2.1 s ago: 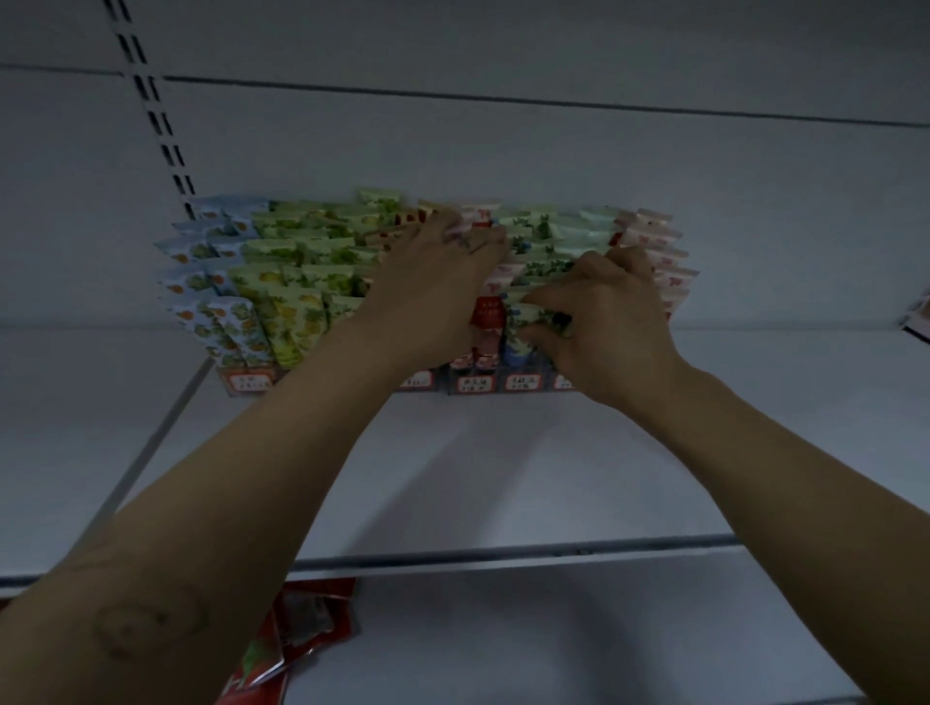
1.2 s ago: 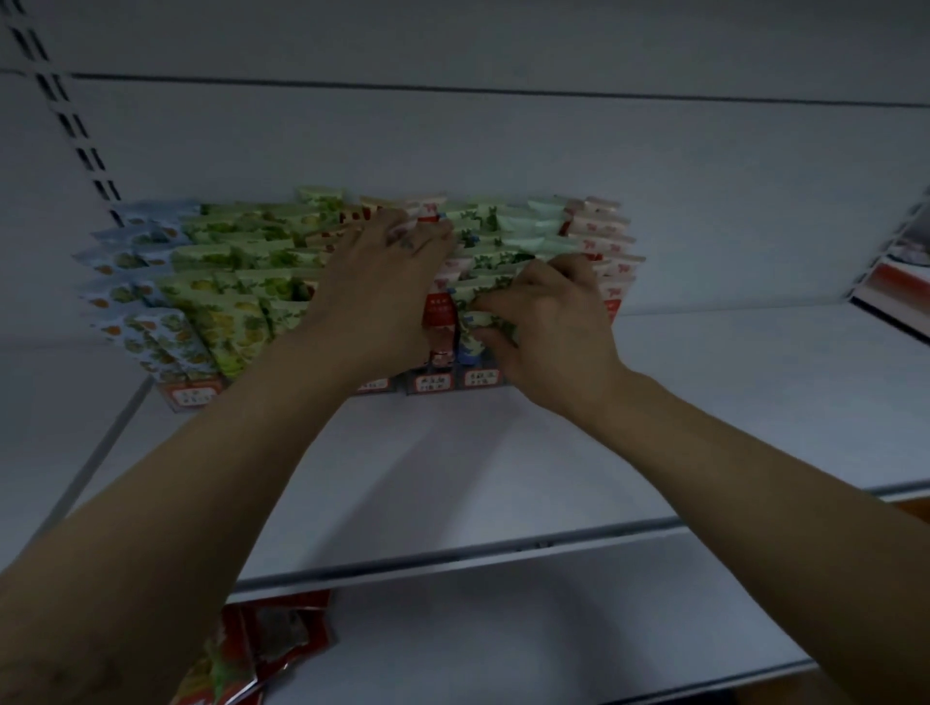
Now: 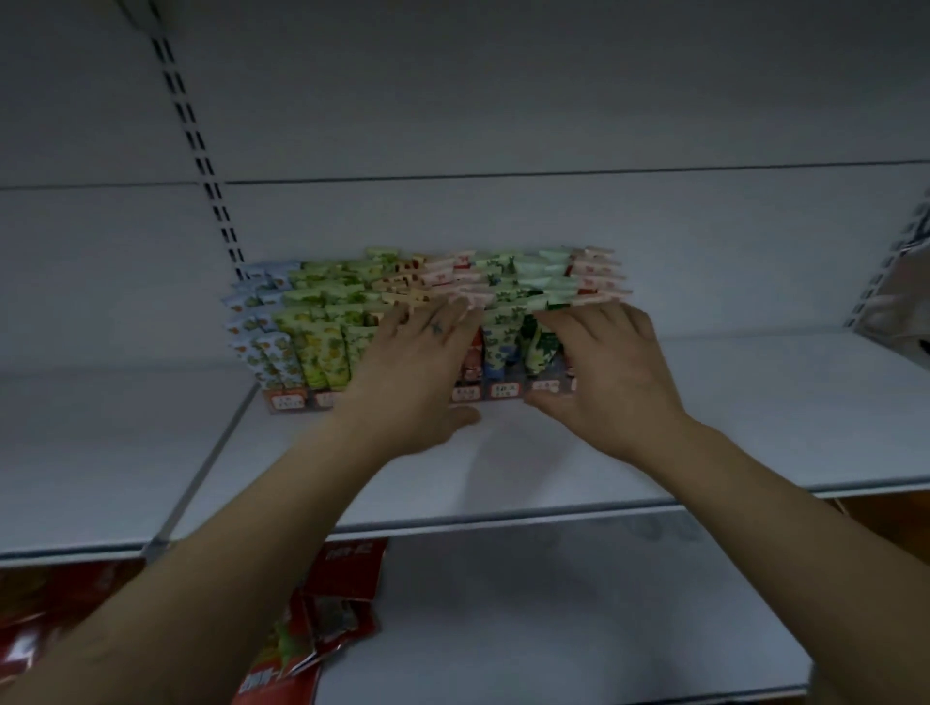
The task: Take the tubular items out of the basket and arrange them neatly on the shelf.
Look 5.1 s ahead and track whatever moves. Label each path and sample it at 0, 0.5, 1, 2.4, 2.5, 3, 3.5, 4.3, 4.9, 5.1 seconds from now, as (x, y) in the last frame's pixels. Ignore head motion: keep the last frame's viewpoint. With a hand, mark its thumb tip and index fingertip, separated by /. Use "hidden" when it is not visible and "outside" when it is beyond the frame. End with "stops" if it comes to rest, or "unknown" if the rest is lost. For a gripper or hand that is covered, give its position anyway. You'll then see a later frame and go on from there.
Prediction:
light green tube with blue end: hidden outside hidden (571, 695) (572, 641) (528, 353) (525, 338) (507, 356) (495, 367) (477, 424)
dark green and mint tube: hidden outside outside outside (622, 704) (587, 349) (604, 308) (616, 266) (595, 272) (580, 277)
left hand: (489, 408)/(481, 295) (588, 683)/(573, 599) outside (601, 683)/(579, 639) (603, 621)/(583, 581) (549, 334)/(518, 305) (528, 355)/(516, 323) (525, 322)/(518, 310) (540, 324)/(532, 297) (538, 310)/(531, 308)
right hand: (524, 398)/(543, 322) outside/(605, 625) outside outside (600, 704)/(610, 698) (561, 353)/(581, 356) (578, 321)/(581, 302) (596, 279)/(609, 259) (575, 281)/(586, 269) (559, 276)/(578, 281)

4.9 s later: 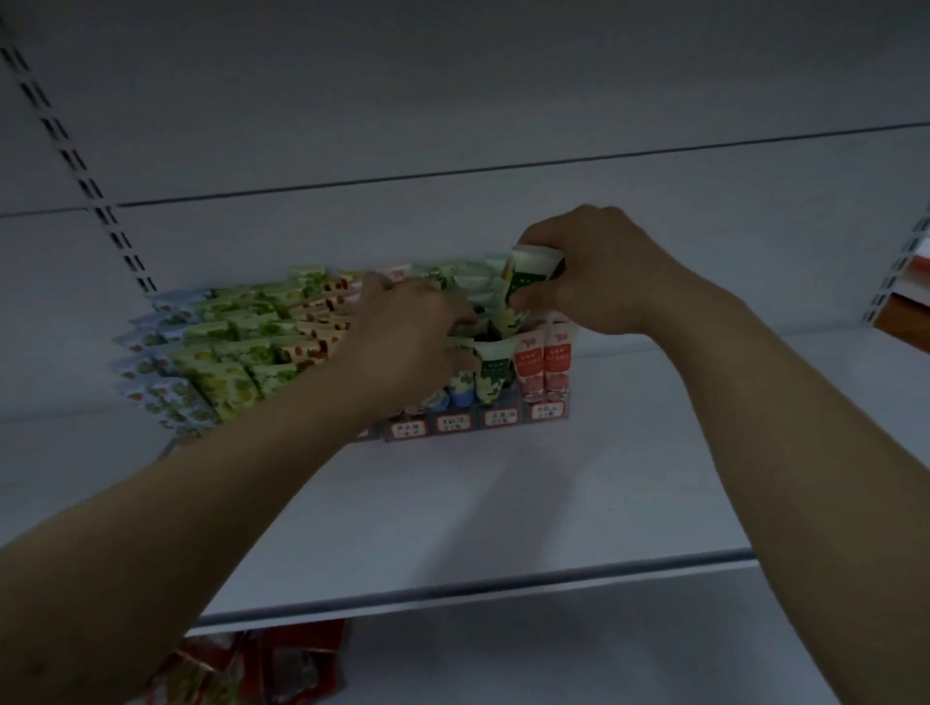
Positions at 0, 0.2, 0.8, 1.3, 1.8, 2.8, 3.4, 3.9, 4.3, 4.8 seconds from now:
light green tube with blue end: (437, 398) (416, 468) stops
dark green and mint tube: (520, 291) (506, 296) (492, 310) (497, 320) (494, 322) (489, 328) (490, 333) (495, 339) (489, 340) (497, 365)
left hand: (478, 349)/(471, 317) (472, 334)/(465, 331) (463, 356)/(468, 333) (460, 377)/(461, 352) (461, 355)/(468, 343) (462, 356)/(469, 356) (483, 376)/(473, 344) (473, 338)/(454, 338) (476, 343)/(471, 323) (476, 345)/(468, 331)
right hand: (507, 299)/(521, 284) (491, 294)/(514, 298) (485, 315)/(481, 287) (491, 325)/(479, 304) (486, 323)/(486, 299) (487, 322)/(509, 310) (490, 318)/(500, 311) (503, 314)/(498, 307) (495, 322)/(503, 314) (502, 339)/(507, 332)

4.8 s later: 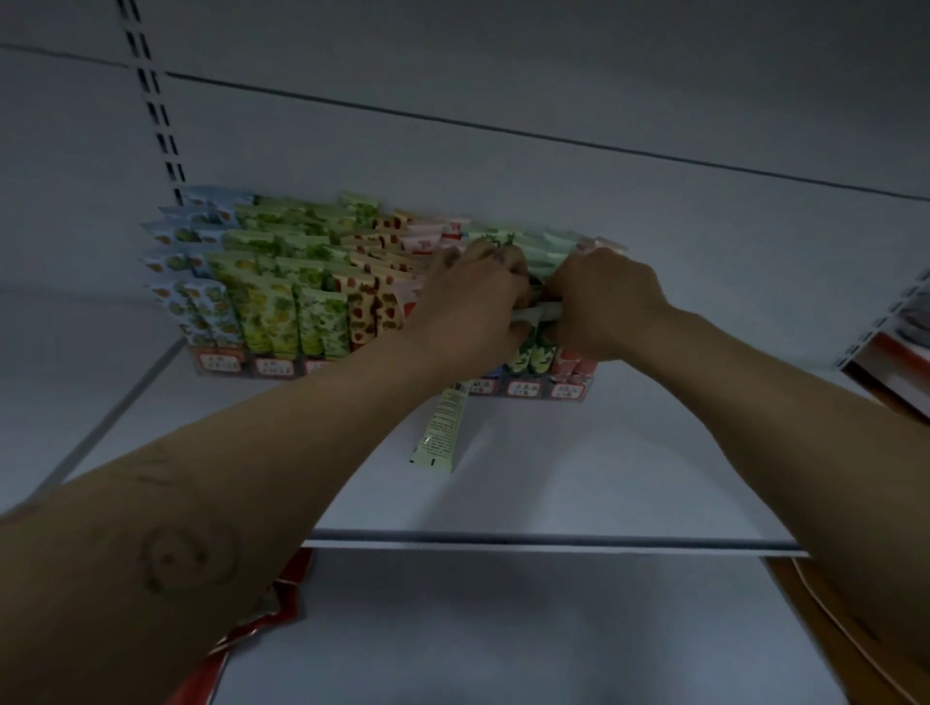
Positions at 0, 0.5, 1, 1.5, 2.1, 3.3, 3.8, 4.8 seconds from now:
light green tube with blue end: (442, 424) (442, 424) (442, 424) (442, 424) (442, 424) (442, 424) (442, 424) (444, 354)
dark green and mint tube: (542, 339) (543, 344) (551, 343) (545, 350) (550, 349) (549, 342) (555, 360) (555, 360)
left hand: (531, 315)/(522, 300) (537, 320)/(524, 298) (543, 325)/(529, 283) (549, 326)/(542, 308) (544, 338)/(539, 306) (565, 312)/(555, 318) (473, 473)/(471, 423) (445, 333)/(431, 328)
right hand: (550, 315)/(554, 309) (556, 317)/(563, 313) (560, 326)/(557, 314) (569, 324)/(564, 315) (571, 339)/(548, 307) (601, 313)/(588, 304) (518, 472)/(526, 436) (488, 327)/(497, 295)

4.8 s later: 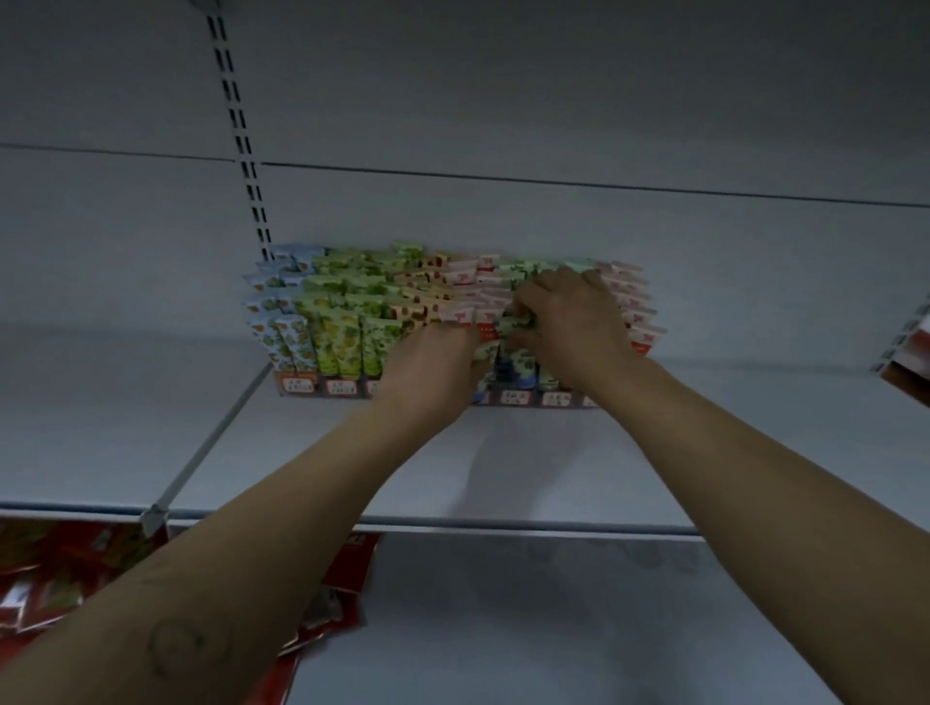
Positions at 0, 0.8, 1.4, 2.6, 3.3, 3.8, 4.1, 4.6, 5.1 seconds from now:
light green tube with blue end: (484, 366) (487, 352) (481, 356) (505, 344) (519, 353) (520, 356) (518, 356) (520, 363) (518, 365)
left hand: (484, 348)/(472, 345) (494, 335)/(501, 301) (494, 337)/(499, 308) (503, 330)/(498, 308) (513, 342)/(504, 321) (522, 341)/(513, 322) (533, 348)/(523, 318) (539, 340)/(537, 321) (536, 338)/(531, 318)
right hand: (521, 342)/(527, 315) (504, 312)/(505, 299) (512, 314)/(542, 312) (520, 329)/(524, 299) (543, 331)/(551, 331) (533, 343)/(523, 328) (539, 339)/(531, 334) (536, 340)/(534, 340) (538, 338)/(540, 341)

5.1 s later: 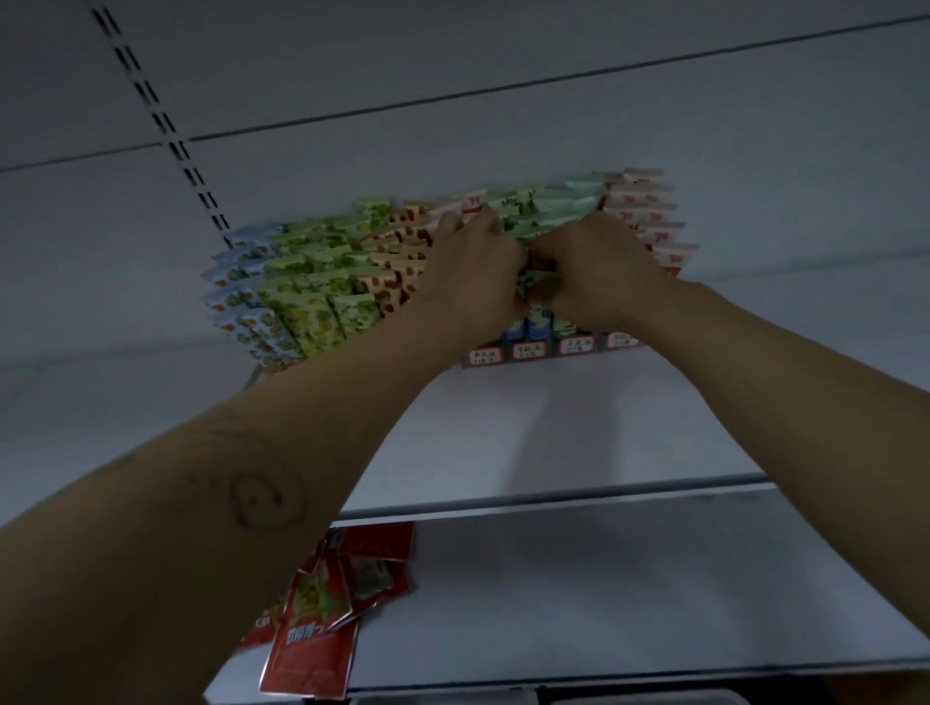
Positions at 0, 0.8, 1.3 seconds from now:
left hand: (530, 284)/(521, 261) (514, 288)/(513, 263) (492, 285)/(484, 254)
right hand: (533, 283)/(536, 286) (527, 284)/(518, 279) (563, 293)/(569, 233)

